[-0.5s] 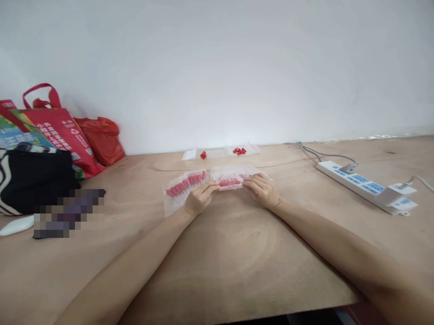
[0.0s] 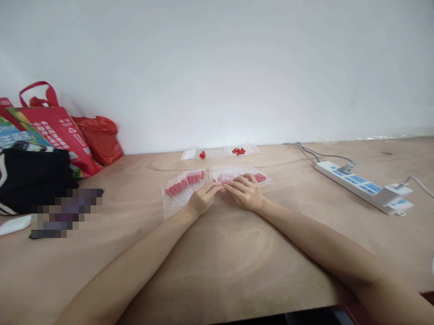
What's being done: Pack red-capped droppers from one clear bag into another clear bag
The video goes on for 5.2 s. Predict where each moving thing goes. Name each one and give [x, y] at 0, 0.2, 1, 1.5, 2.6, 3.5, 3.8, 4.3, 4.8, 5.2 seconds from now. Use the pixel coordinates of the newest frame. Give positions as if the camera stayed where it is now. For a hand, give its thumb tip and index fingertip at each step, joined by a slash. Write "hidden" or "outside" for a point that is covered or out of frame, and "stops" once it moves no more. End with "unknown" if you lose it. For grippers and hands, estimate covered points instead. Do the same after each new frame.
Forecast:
clear bag of red-capped droppers: [228, 182] [228, 182] [231, 183] [229, 182] [224, 182] hidden hidden [241, 179] stops
clear bag of red-capped droppers: [176, 198] [176, 198] [176, 198] [176, 198] [175, 199] [213, 185] [217, 187] stops
clear bag of red-capped droppers: [258, 178] [258, 178] [258, 178] [259, 178] [272, 179] stops
left hand: [218, 191]/[224, 189] [219, 192]/[224, 190] [216, 192]/[222, 192] [213, 186]/[209, 171] [177, 187]/[168, 186] [212, 191]/[217, 191] [215, 198]/[221, 198] [209, 199]/[212, 198] [205, 200]/[210, 199] [206, 197]/[208, 196]
right hand: [231, 189]/[225, 188] [228, 190]/[223, 189] [241, 190]/[241, 185] [267, 174]/[261, 171] [230, 182]/[228, 174] [227, 192]/[226, 185] [227, 192]/[226, 192] [237, 196]/[235, 197] [236, 195]/[232, 196] [237, 191]/[234, 194]

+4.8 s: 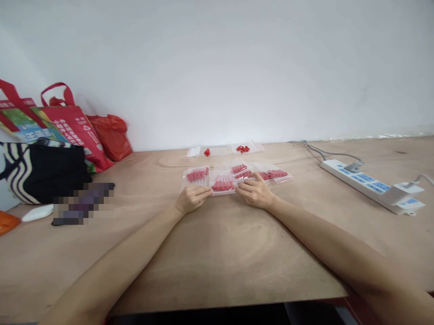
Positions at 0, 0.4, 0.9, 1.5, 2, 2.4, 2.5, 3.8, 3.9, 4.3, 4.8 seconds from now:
clear bag of red-capped droppers: [197, 179] [197, 179] [197, 179] [197, 179] [197, 179] [197, 179] [197, 179] [198, 182] [197, 181] [187, 180] [230, 170]
left hand: [209, 194]/[214, 194] [210, 192]/[212, 191] [211, 193]/[214, 193] [221, 191]/[224, 190] [221, 190]/[220, 190] [213, 191]/[215, 190] [212, 191]/[214, 190] [195, 173]/[185, 171] [198, 175]/[188, 172] [189, 165]/[184, 164] [224, 173]/[222, 172]
right hand: [240, 190]/[236, 191] [241, 187]/[238, 189] [239, 187]/[238, 191] [228, 189]/[227, 190] [229, 186]/[229, 189] [233, 184]/[233, 187] [234, 183]/[234, 187] [229, 173]/[228, 177] [230, 174]/[229, 178] [231, 184]/[230, 181] [229, 175]/[228, 168]

